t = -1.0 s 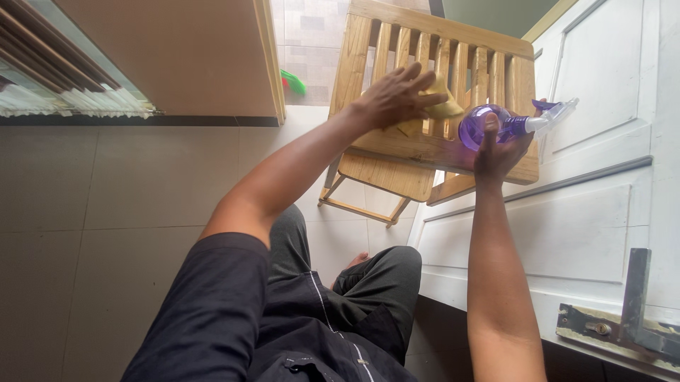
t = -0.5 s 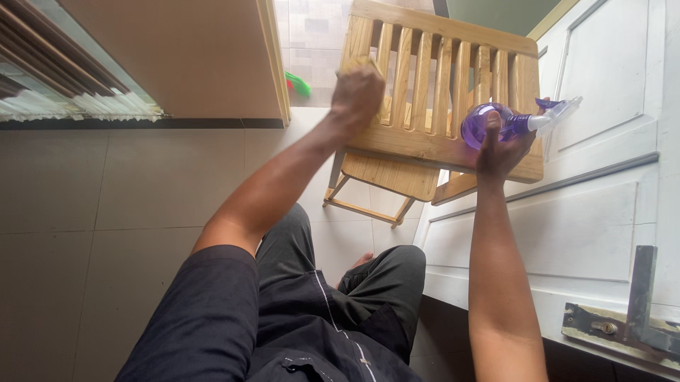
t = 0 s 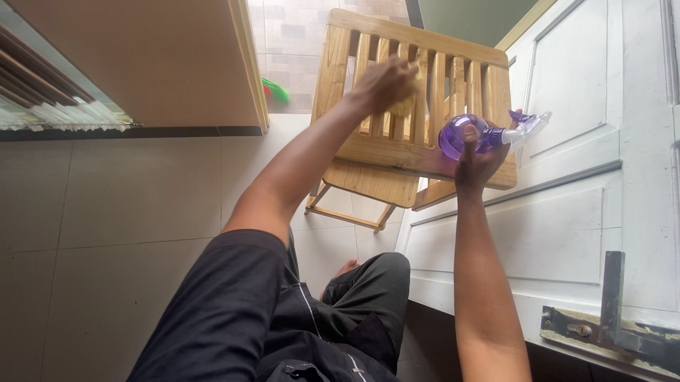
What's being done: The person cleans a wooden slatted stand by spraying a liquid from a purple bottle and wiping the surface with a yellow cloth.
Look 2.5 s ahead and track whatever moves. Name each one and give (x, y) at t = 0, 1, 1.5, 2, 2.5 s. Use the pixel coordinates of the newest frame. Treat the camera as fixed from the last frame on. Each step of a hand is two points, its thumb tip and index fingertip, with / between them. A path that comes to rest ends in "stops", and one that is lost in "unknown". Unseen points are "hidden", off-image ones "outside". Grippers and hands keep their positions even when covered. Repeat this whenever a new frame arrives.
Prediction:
yellow cloth: (406, 95) (417, 127) (354, 65) (403, 128) (367, 60)
left hand: (411, 80)/(403, 72) (434, 110)/(410, 113) (344, 62)/(345, 41) (420, 124)/(413, 129) (371, 56)/(368, 47)
right hand: (470, 128)/(506, 116) (476, 122)/(489, 114) (471, 120)/(498, 110) (473, 117)/(485, 113) (474, 116)/(487, 111)

